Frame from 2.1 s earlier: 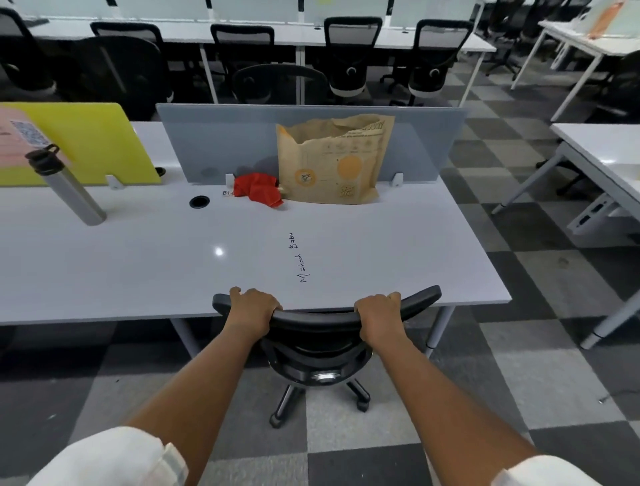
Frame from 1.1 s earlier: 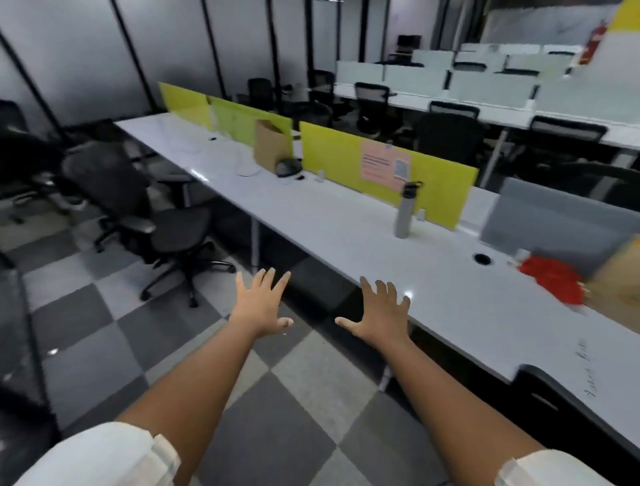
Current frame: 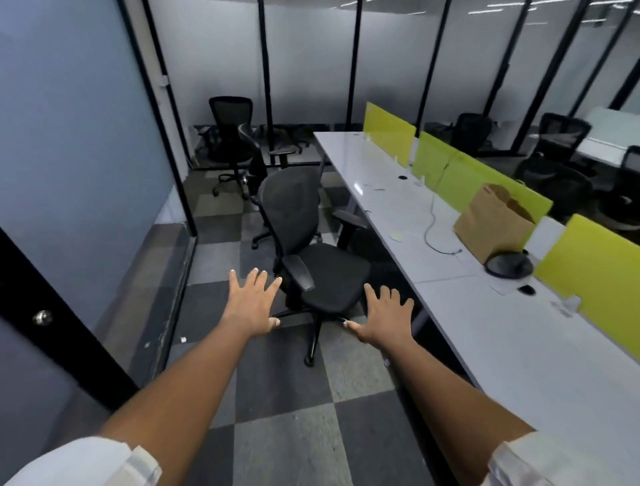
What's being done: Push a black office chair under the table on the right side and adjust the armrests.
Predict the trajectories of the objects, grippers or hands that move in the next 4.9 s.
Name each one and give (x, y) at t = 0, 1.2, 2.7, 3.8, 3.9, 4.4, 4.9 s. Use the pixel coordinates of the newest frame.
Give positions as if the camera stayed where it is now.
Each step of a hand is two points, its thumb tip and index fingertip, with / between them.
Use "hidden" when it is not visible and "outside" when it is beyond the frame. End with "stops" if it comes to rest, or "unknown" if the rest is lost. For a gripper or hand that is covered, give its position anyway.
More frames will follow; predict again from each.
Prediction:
black mesh office chair: (312, 256) (312, 256) (309, 271) (319, 325) (323, 337) (348, 374) (376, 421)
left hand: (277, 313)/(275, 270) (229, 173)/(232, 155) (256, 196)/(272, 200) (259, 243)/(277, 253) (260, 251)/(279, 263) (288, 286)/(308, 301) (313, 320)/(336, 343)
right hand: (341, 318)/(366, 282) (255, 168)/(281, 166) (261, 209)/(267, 206) (258, 268)/(267, 262) (260, 279)/(269, 273) (291, 323)/(305, 318) (314, 377)/(332, 369)

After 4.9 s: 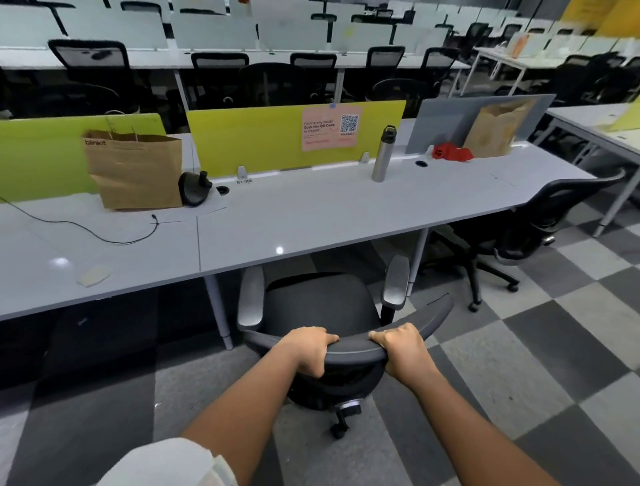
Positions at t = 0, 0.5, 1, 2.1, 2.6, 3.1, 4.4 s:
black mesh office chair: (328, 341) (372, 325) (376, 316) (364, 323) (364, 323) (364, 323) (379, 311)
left hand: (319, 368)/(338, 338) (391, 337)/(400, 309) (423, 326)/(418, 294) (471, 244)/(441, 237) (459, 240)/(429, 231) (441, 260)/(416, 250) (446, 264)/(431, 277)
right hand: (391, 355)/(372, 339) (453, 321)/(434, 313) (465, 303)/(448, 292) (488, 231)/(486, 227) (471, 234)/(457, 217) (439, 238)/(424, 235) (425, 274)/(413, 269)

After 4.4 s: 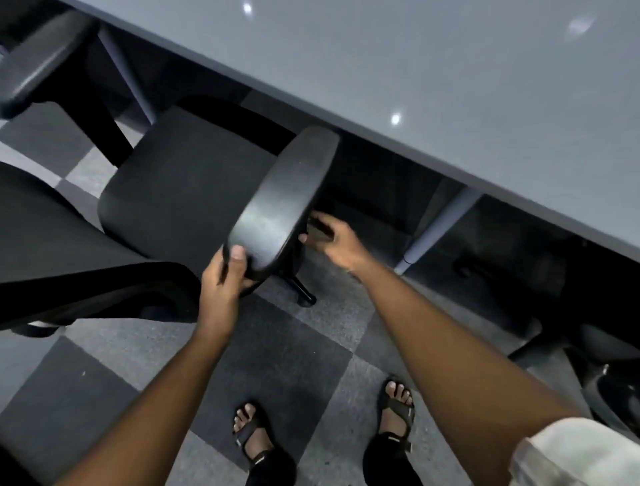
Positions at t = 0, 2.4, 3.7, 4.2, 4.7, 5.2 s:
black mesh office chair: (160, 215) (136, 221) hidden hidden outside outside
left hand: (240, 243)/(250, 246) (312, 185)/(288, 143) unknown
right hand: (304, 242)/(308, 218) (344, 209)/(324, 221) unknown

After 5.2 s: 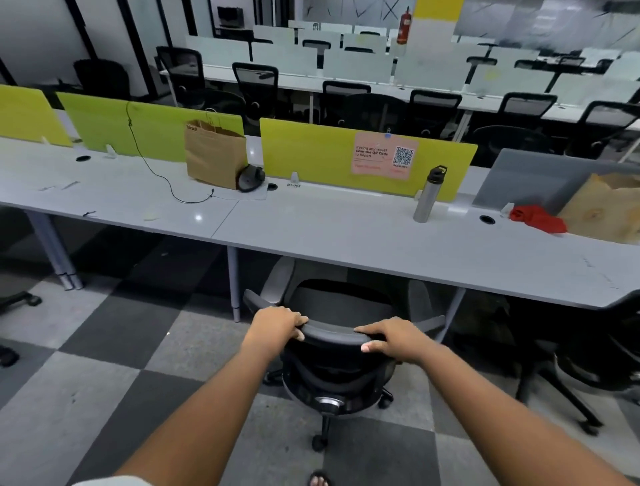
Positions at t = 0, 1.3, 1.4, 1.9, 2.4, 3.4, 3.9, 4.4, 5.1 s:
black mesh office chair: (336, 346) hidden hidden hidden hidden hidden (307, 336) stops
black mesh office chair: (10, 321) (10, 321) (10, 321) (10, 321) (10, 321) outside outside outside outside
left hand: (300, 335)/(302, 316) outside outside outside outside outside outside outside outside
right hand: (364, 352)/(357, 333) outside outside outside outside outside outside outside outside

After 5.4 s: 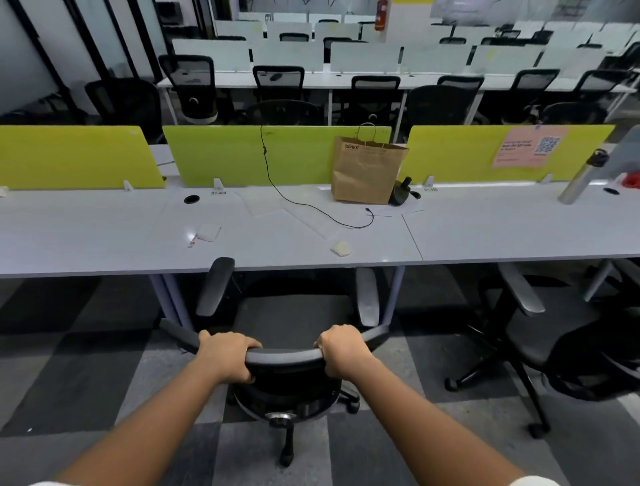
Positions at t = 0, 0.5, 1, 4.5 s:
black mesh office chair: (287, 353) (302, 358) (302, 358) (283, 367)
left hand: (255, 377)/(261, 347) (354, 308)/(316, 299) (390, 287)/(362, 279) (366, 305)/(350, 290)
right hand: (333, 359)/(325, 356) (376, 321)/(372, 310) (418, 296)/(418, 300) (359, 294)/(350, 308)

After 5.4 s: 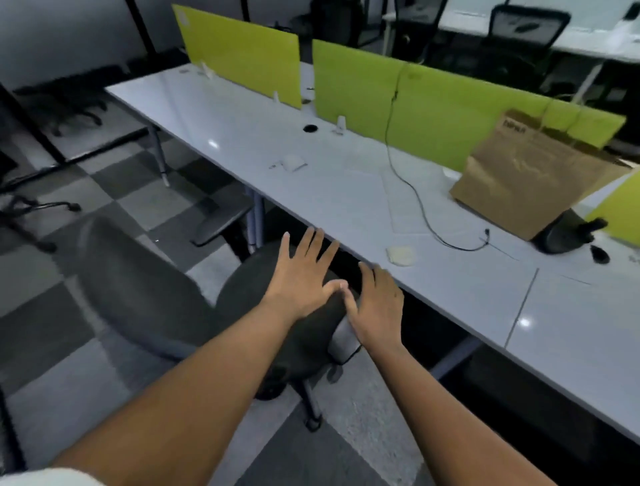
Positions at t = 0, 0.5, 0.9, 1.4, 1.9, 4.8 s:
black mesh office chair: (235, 311) (235, 311) (235, 311) (235, 311) (235, 311) (239, 297)
left hand: (345, 276)/(333, 235) (75, 243)/(73, 190) (76, 180)/(77, 144) (81, 140)/(92, 114) (101, 130)/(118, 105) (238, 213)/(246, 218)
right hand: (348, 285)/(368, 265) (176, 235)/(223, 214) (144, 170)/(179, 155) (143, 144)/(176, 136) (136, 141)/(166, 142) (239, 213)/(256, 222)

